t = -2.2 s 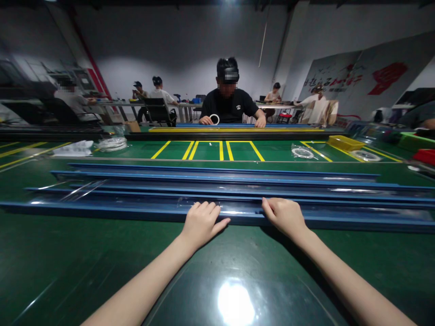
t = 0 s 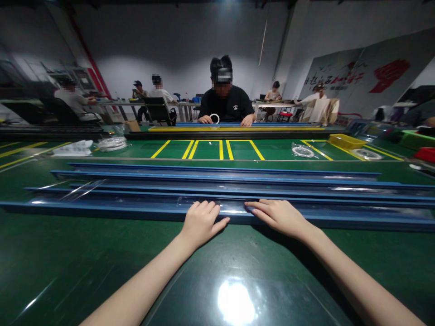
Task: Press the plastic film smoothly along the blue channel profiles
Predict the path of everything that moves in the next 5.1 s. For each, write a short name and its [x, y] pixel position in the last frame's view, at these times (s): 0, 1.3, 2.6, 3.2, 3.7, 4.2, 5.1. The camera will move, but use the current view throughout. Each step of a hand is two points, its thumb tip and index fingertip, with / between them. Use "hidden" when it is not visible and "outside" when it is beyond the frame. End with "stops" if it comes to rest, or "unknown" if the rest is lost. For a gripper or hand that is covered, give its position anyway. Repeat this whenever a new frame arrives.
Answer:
long blue channel profile with plastic film: [235, 210] [229, 210] [249, 213] stops
right hand: [254, 211]/[245, 205] [238, 196]/[243, 208] [277, 203]/[282, 214] stops

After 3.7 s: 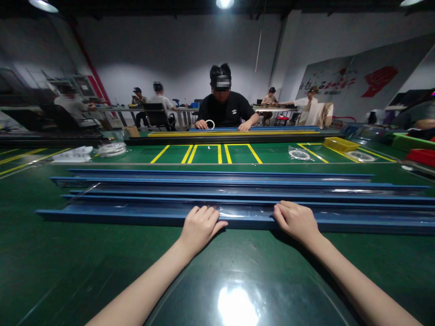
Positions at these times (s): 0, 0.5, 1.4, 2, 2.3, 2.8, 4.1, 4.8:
left hand: [227, 223]/[216, 221] [227, 223]/[215, 222] [227, 223]/[217, 220] [227, 223]/[218, 218] [226, 222]/[215, 220] [227, 222]/[214, 221] [227, 223]/[222, 215] [229, 225]/[215, 220]
right hand: [275, 207]/[280, 218] [274, 208]/[281, 219] [275, 207]/[281, 218] [275, 208]/[280, 218] [275, 206]/[282, 218] [274, 206]/[281, 219] [251, 206]/[256, 216] [287, 208]/[295, 220]

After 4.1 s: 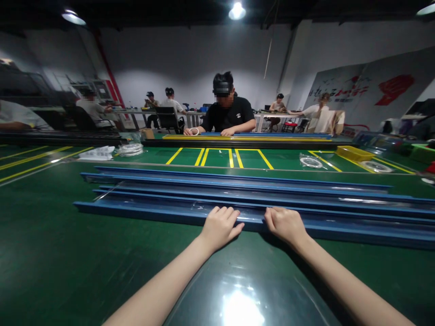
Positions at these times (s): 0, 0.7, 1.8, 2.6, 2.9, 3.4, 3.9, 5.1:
long blue channel profile with plastic film: [256, 220] [269, 223] [262, 221] stops
left hand: [244, 224]/[238, 216] [246, 226]/[231, 221] [246, 226]/[230, 224] [245, 226]/[236, 217] [244, 225]/[234, 217] [244, 225]/[232, 218] [245, 225]/[230, 222] unknown
right hand: [267, 210]/[271, 220] [302, 214]/[309, 227] [263, 227]/[262, 220] [262, 227]/[258, 219] [262, 227]/[257, 219] [262, 227]/[258, 219] [262, 228]/[273, 228] [262, 229]/[269, 228]

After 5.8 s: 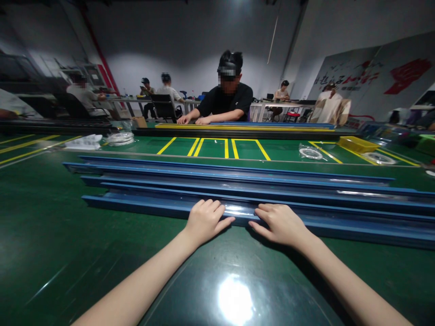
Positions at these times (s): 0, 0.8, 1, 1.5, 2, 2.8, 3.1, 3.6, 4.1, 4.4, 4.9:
long blue channel profile with plastic film: [253, 216] [253, 216] [253, 216] [253, 216] [254, 216] [257, 217] [262, 218] [269, 217] [273, 216] stops
left hand: [233, 218]/[220, 215] [232, 218]/[220, 216] [233, 218]/[220, 216] [233, 218]/[220, 216] [232, 218]/[220, 216] [226, 218]/[223, 217] [226, 218]/[227, 211] [235, 222]/[230, 207] [234, 221]/[223, 209] [233, 220]/[220, 214] [234, 220]/[220, 215]
right hand: [251, 222]/[260, 222] [251, 223]/[260, 222] [251, 222]/[260, 222] [251, 222]/[260, 222] [252, 223]/[257, 221] [235, 218]/[237, 218] [240, 217]/[240, 217] [270, 218]/[276, 222] [276, 219]/[283, 222] [256, 220]/[263, 217] [252, 220]/[258, 220]

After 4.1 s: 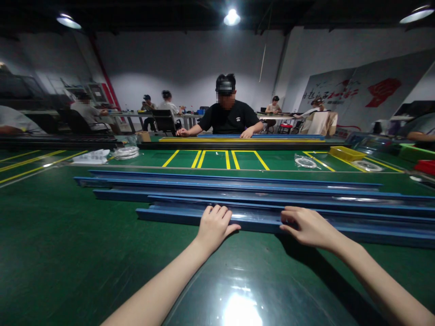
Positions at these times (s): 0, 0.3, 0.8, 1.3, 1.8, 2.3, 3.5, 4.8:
right hand: [281, 225]/[287, 228] [262, 227]/[268, 224] [259, 227]/[264, 226] stops

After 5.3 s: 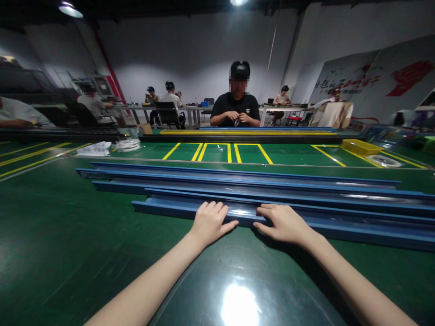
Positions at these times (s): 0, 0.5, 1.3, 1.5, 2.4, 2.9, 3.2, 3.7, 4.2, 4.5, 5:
long blue channel profile with plastic film: [282, 222] [281, 222] [282, 222] [282, 222] [282, 222] [282, 222] [282, 221] [274, 220] [265, 219] [264, 219] [258, 220]
left hand: [237, 222]/[225, 215] [237, 222]/[225, 215] [237, 222]/[225, 215] [237, 222]/[225, 215] [237, 222]/[224, 215] [237, 222]/[225, 216] [237, 222]/[226, 214] [201, 204]/[199, 209] [179, 216]/[179, 210] [180, 216]/[183, 206] [179, 214]/[183, 203]
right hand: [256, 223]/[261, 222] [256, 223]/[261, 222] [255, 223]/[261, 221] [255, 223]/[262, 222] [255, 223]/[261, 222] [256, 224]/[261, 222] [256, 223]/[262, 222] [257, 222]/[261, 220] [257, 222]/[257, 216] [235, 220]/[240, 220] [200, 213]/[204, 213]

